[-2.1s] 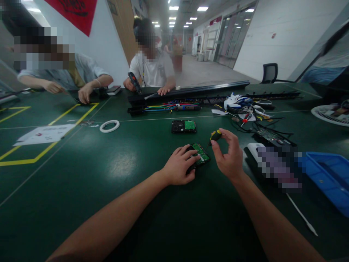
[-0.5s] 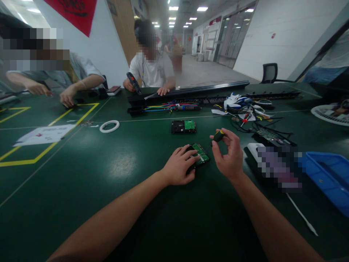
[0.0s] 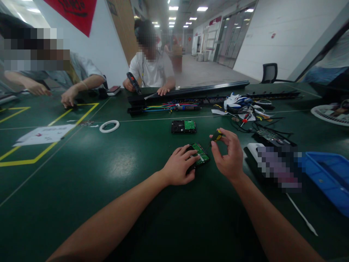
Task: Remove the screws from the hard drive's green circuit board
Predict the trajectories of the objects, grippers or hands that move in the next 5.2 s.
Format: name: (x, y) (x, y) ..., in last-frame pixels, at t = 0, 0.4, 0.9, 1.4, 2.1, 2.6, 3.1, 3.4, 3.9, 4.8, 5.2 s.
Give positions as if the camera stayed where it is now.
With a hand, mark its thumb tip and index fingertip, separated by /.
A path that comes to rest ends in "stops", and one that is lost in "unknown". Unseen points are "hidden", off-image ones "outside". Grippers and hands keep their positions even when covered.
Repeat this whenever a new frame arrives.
black and yellow screwdriver: (215, 138) (215, 138) (215, 139) (217, 140) (226, 142) (227, 158) (226, 158) (226, 159) (225, 159) (217, 161) (218, 157)
left hand: (194, 172)/(200, 158) (193, 172)/(200, 158) (194, 172)/(200, 158) (193, 172)/(201, 157) (193, 171)/(201, 155) (196, 168)/(198, 149) (168, 144)/(170, 143) (169, 144)/(170, 146) (185, 145)/(187, 144) (200, 152)/(204, 147) (201, 156)/(200, 147)
right hand: (213, 144)/(220, 129) (214, 144)/(221, 129) (212, 144)/(220, 128) (212, 144)/(221, 128) (221, 139)/(227, 128) (215, 146)/(218, 142) (214, 145)/(216, 144) (215, 145)/(217, 144) (212, 149)/(209, 141) (201, 153)/(203, 155) (204, 155)/(207, 156)

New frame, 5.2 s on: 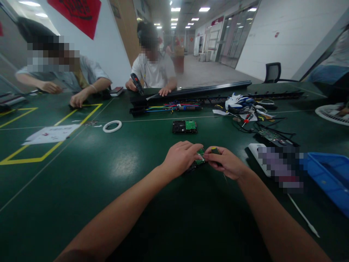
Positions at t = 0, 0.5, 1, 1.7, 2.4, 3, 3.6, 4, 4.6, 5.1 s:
black and yellow screwdriver: (218, 157) (227, 158) (223, 151) (216, 156) (211, 158) (224, 148) (225, 137) (220, 138) (225, 136) (217, 139)
hard drive with green circuit board: (195, 162) (195, 157) (197, 161) (199, 165) (199, 166) (198, 165) (193, 156) (189, 156) (191, 151) (191, 151)
left hand: (201, 156)/(201, 147) (200, 170)/(192, 146) (194, 174)/(196, 150) (203, 187)/(205, 161) (203, 181)/(203, 164) (201, 180)/(204, 163) (190, 175)/(194, 155) (193, 174)/(186, 155) (192, 168)/(192, 151) (191, 168)/(194, 158)
right hand: (204, 154)/(207, 156) (215, 145)/(218, 147) (211, 149)/(214, 151) (208, 152)/(208, 156) (207, 156)/(207, 157) (218, 146)/(218, 142) (223, 140)/(227, 127) (219, 143)/(220, 128) (222, 141)/(230, 125) (213, 146)/(223, 129)

